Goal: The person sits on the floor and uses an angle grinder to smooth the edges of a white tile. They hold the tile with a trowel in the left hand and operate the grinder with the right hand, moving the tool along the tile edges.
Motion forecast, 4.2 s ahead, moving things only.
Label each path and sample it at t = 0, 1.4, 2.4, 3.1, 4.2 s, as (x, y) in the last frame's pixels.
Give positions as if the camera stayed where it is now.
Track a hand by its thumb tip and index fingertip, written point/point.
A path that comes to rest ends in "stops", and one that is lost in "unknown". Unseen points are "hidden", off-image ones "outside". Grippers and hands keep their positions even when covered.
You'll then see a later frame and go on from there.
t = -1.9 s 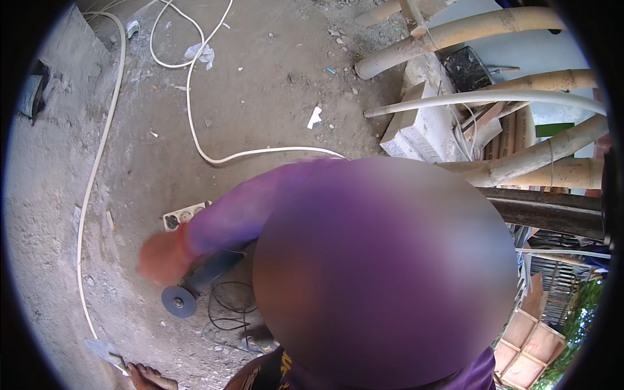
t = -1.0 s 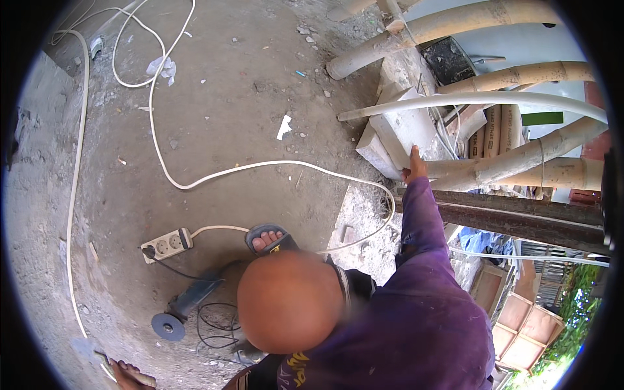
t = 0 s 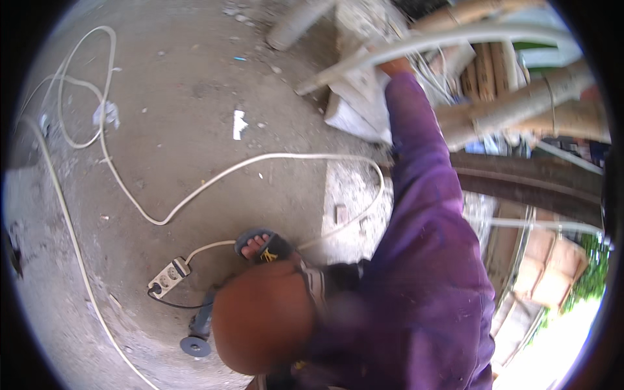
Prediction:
white rectangular block tile: (361, 82) (360, 84) outside (200, 364) (200, 364)
wooden-handled pointed trowel: hidden (138, 389) (270, 386) outside outside
blue corded angle grinder: (202, 320) (202, 320) (202, 320) (202, 320) (169, 384)
left hand: (139, 373)/(145, 376) (138, 371)/(142, 369) (272, 373)/(274, 369) (243, 382)/(244, 377) outside/(203, 370)
right hand: (368, 46)/(386, 44) (344, 110)/(334, 78) (143, 385)/(108, 379) (160, 292)/(157, 274) outside

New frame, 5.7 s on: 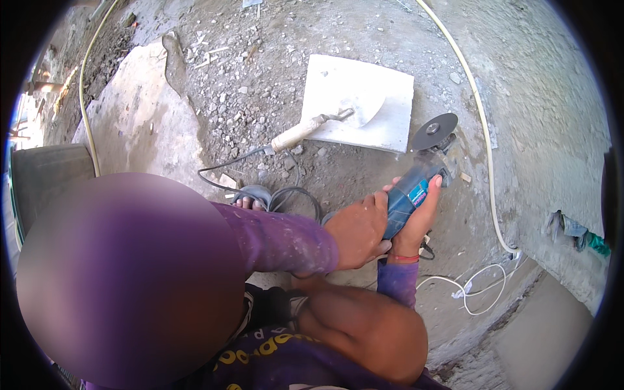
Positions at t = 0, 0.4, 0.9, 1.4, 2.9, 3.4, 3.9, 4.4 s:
wooden-handled pointed trowel: (324, 119) (324, 119) (324, 119) (373, 126) (395, 126) stops
blue corded angle grinder: (417, 180) (414, 178) (432, 193) (426, 200) (432, 193) stops
left hand: (387, 243)/(377, 207) (394, 242)/(378, 194) (304, 137)/(292, 107) (344, 153)/(341, 129) (362, 145)/(357, 126) stops
right hand: (441, 178)/(408, 175) (444, 176)/(410, 164) (423, 196)/(426, 184) (414, 206)/(427, 192) (418, 203)/(440, 189) stops

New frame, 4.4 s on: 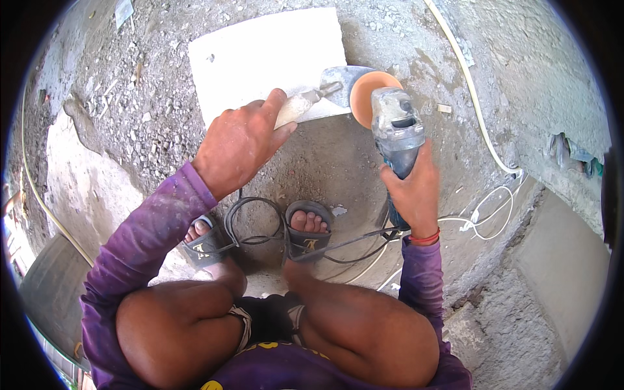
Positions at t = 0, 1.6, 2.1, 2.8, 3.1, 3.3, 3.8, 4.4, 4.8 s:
wooden-handled pointed trowel: (315, 96) (316, 99) (317, 94) (317, 93) (317, 93) (317, 93) (316, 94) (309, 89) (306, 83)
blue corded angle grinder: (400, 147) (411, 155) (402, 151) (401, 151) (396, 152) (400, 150) (393, 152) (409, 156) (412, 162)
left hand: (289, 126)/(275, 102) (288, 129)/(274, 106) (285, 125)/(274, 99) (285, 124)/(274, 98) (283, 125)/(273, 98) (284, 125)/(273, 99) (285, 125)/(273, 101) (284, 117)/(268, 101) (283, 107)/(264, 122)

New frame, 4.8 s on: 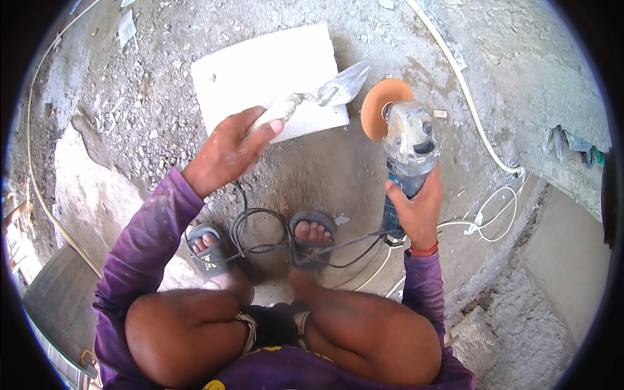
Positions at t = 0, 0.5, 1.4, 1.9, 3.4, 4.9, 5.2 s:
wooden-handled pointed trowel: (301, 98) (301, 107) (301, 107) (304, 103) (309, 101) (309, 109) (308, 110)
blue corded angle grinder: (409, 168) (401, 163) (408, 160) (408, 165) (399, 162) (414, 156) (418, 154)
left hand: (280, 122)/(265, 137) (281, 130)/(271, 142) (280, 129)/(269, 141) (282, 137)/(265, 115) (291, 129)/(274, 117) (286, 136)/(271, 133) (283, 140)/(269, 131)
right hand: (390, 181)/(414, 148) (383, 178)/(406, 143) (389, 175)/(411, 141) (389, 181)/(413, 150) (383, 177)/(407, 149) (398, 168)/(415, 136) (403, 166)/(417, 136)

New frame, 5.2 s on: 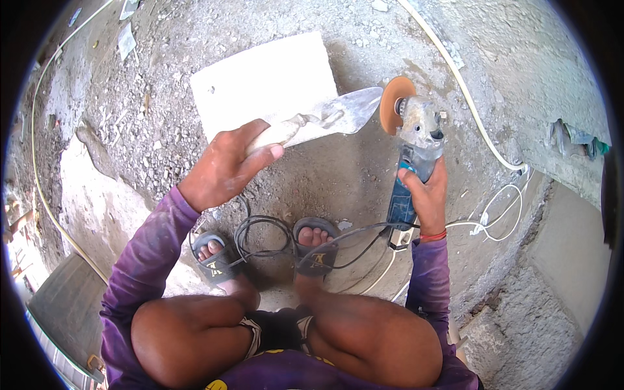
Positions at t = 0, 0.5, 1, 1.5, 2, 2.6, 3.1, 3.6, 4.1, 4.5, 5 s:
wooden-handled pointed trowel: (306, 119) (301, 122) (302, 124) (315, 140) (316, 140) (299, 118) stops
blue corded angle grinder: (418, 157) (421, 161) (414, 174) (406, 164) (408, 161) (404, 156) (395, 146) (392, 144) (388, 142) (384, 138) (391, 140)
left hand: (282, 149)/(269, 140) (276, 152)/(261, 128) (275, 153)/(264, 127) (284, 166)/(282, 139) (284, 167)/(280, 142) (273, 130)/(265, 109) (274, 130)/(269, 110) stops
right hand: (403, 170)/(417, 139) (405, 172)/(425, 144) (395, 189)/(418, 159) (389, 185)/(412, 151) (391, 184)/(415, 150) (393, 177)/(417, 145) (388, 167)/(408, 140) (384, 164)/(404, 135) (381, 162)/(401, 135) (377, 159)/(397, 133) (383, 159)/(401, 130)

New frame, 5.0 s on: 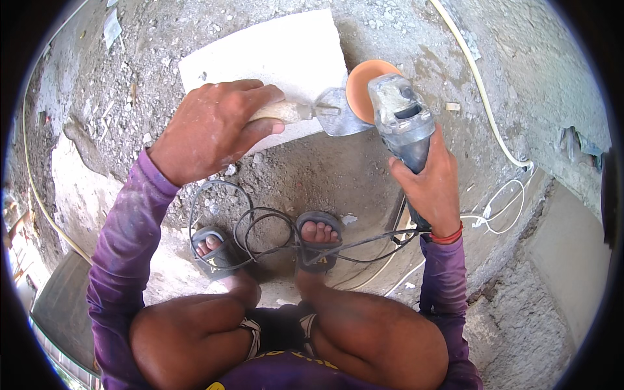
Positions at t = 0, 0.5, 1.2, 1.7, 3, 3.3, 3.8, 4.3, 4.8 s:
blue corded angle grinder: (406, 136) (424, 147) (417, 139) (424, 135) (377, 100) (389, 100) (386, 99) (399, 111) (381, 107)
left hand: (277, 127)/(272, 98) (272, 138)/(268, 108) (261, 136)/(262, 106) (273, 127)/(263, 106) (271, 114)/(265, 87) (274, 115)/(269, 89) (273, 119)/(268, 93) (271, 133)/(261, 107) (274, 142)/(262, 115)
right hand: (396, 156)/(417, 125) (409, 166)/(434, 136) (400, 161)/(425, 122) (402, 156)/(430, 121) (371, 129)/(396, 93) (378, 127)/(404, 97) (377, 127)/(402, 94) (385, 136)/(411, 109) (371, 133)/(396, 102)

